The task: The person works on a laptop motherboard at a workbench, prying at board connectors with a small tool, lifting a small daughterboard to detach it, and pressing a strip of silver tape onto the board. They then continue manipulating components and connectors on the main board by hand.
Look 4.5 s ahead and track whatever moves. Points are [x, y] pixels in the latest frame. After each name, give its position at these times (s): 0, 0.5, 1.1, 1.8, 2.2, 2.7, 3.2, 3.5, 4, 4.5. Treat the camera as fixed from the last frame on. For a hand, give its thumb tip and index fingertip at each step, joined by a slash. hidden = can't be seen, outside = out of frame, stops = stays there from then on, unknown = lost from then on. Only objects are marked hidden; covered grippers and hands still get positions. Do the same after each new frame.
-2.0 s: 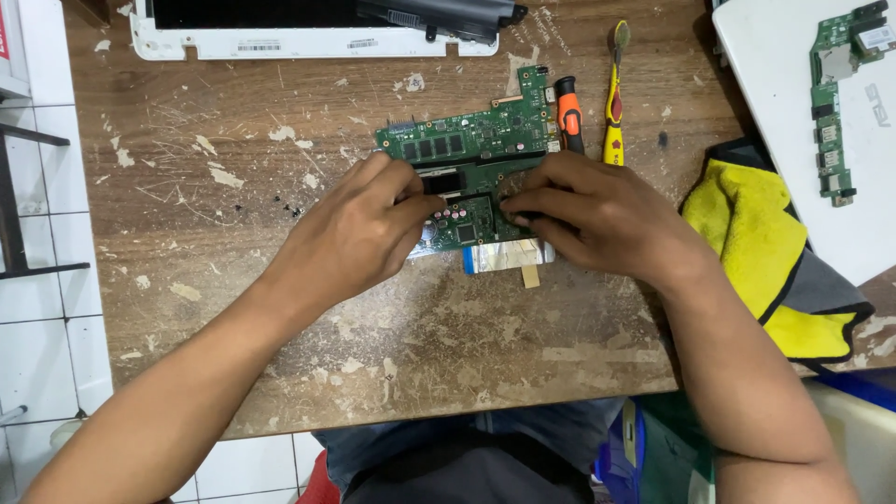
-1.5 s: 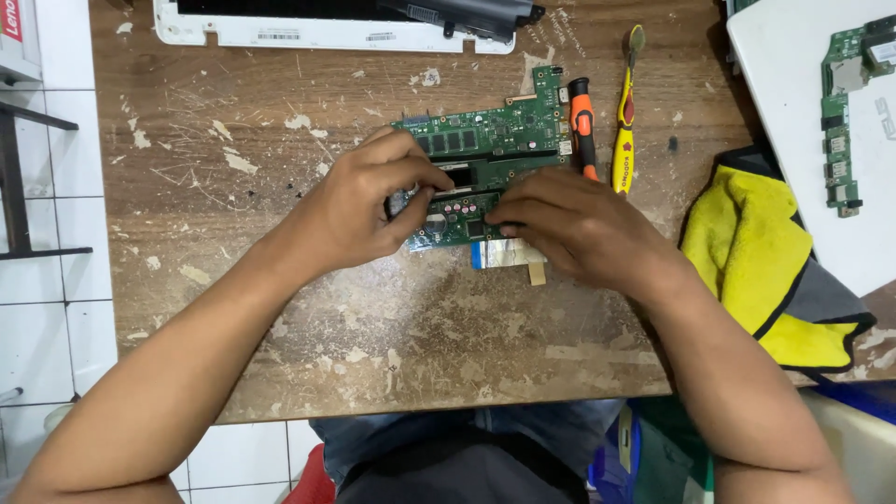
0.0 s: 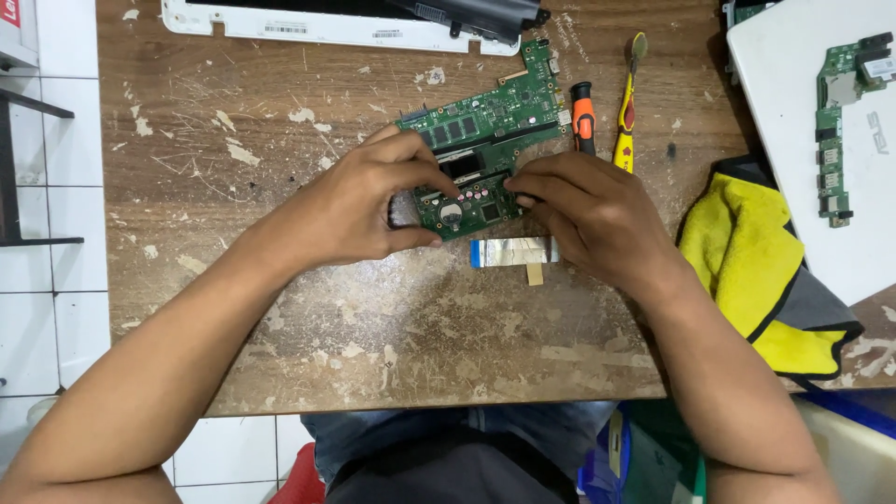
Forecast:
right hand: [531, 200]/[510, 186] [528, 202]/[509, 184] [504, 226]/[486, 210] [521, 192]/[506, 180] [518, 196]/[500, 183] [500, 223]/[481, 212] [503, 218]/[489, 206] [502, 217]/[489, 209] [525, 211]/[491, 205] [516, 206]/[492, 199]

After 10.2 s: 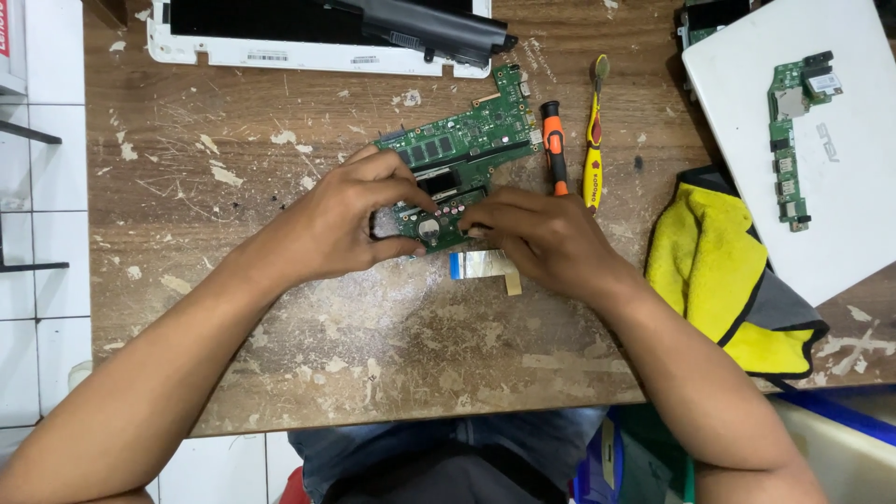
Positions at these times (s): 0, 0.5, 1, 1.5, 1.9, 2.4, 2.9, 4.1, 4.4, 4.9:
right hand: [487, 221]/[463, 219] [470, 234]/[450, 232] [488, 220]/[460, 220] [503, 217]/[466, 215] [499, 221]/[468, 215] [484, 228]/[459, 228] [494, 217]/[464, 221] [475, 231]/[459, 224] [485, 223]/[462, 223] [479, 235]/[459, 230]

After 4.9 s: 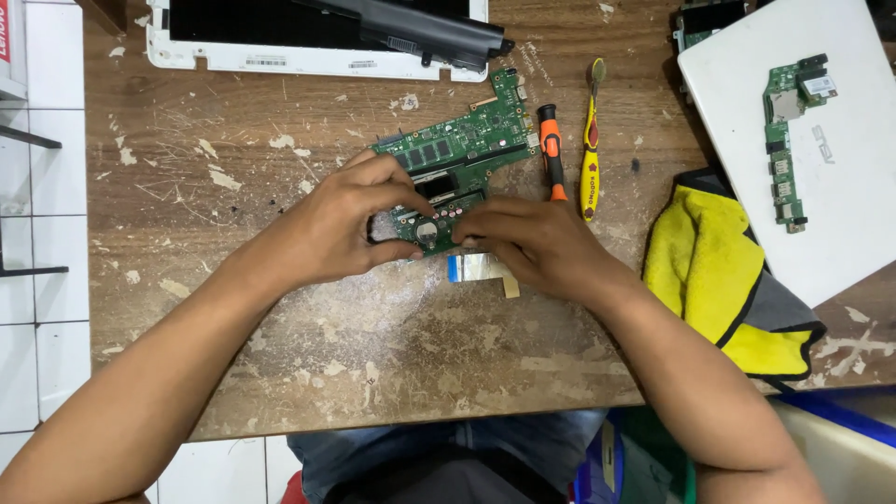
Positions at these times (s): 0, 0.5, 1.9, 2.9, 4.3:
right hand: [477, 238]/[457, 233] [481, 235]/[462, 230] [496, 224]/[472, 221] [489, 230]/[472, 229] [484, 232]/[464, 224]

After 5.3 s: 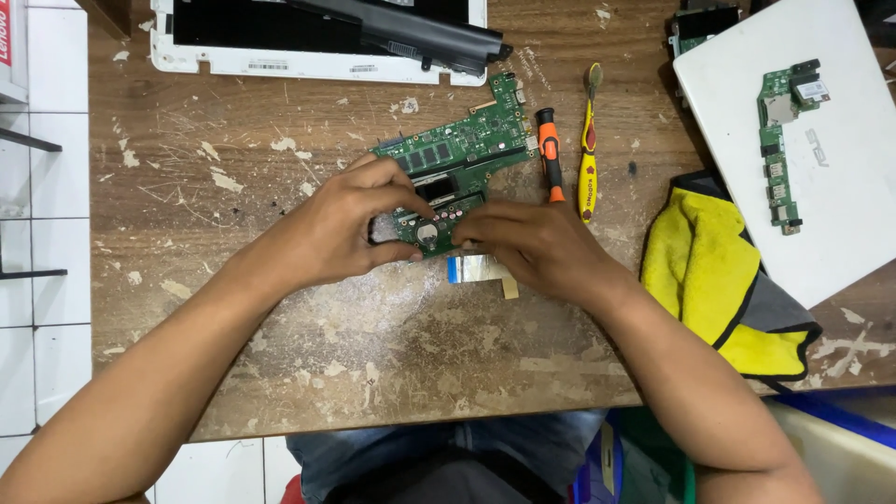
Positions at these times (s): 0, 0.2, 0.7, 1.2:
right hand: [478, 234]/[461, 235] [505, 214]/[474, 212] [486, 226]/[462, 225] [491, 226]/[463, 223]

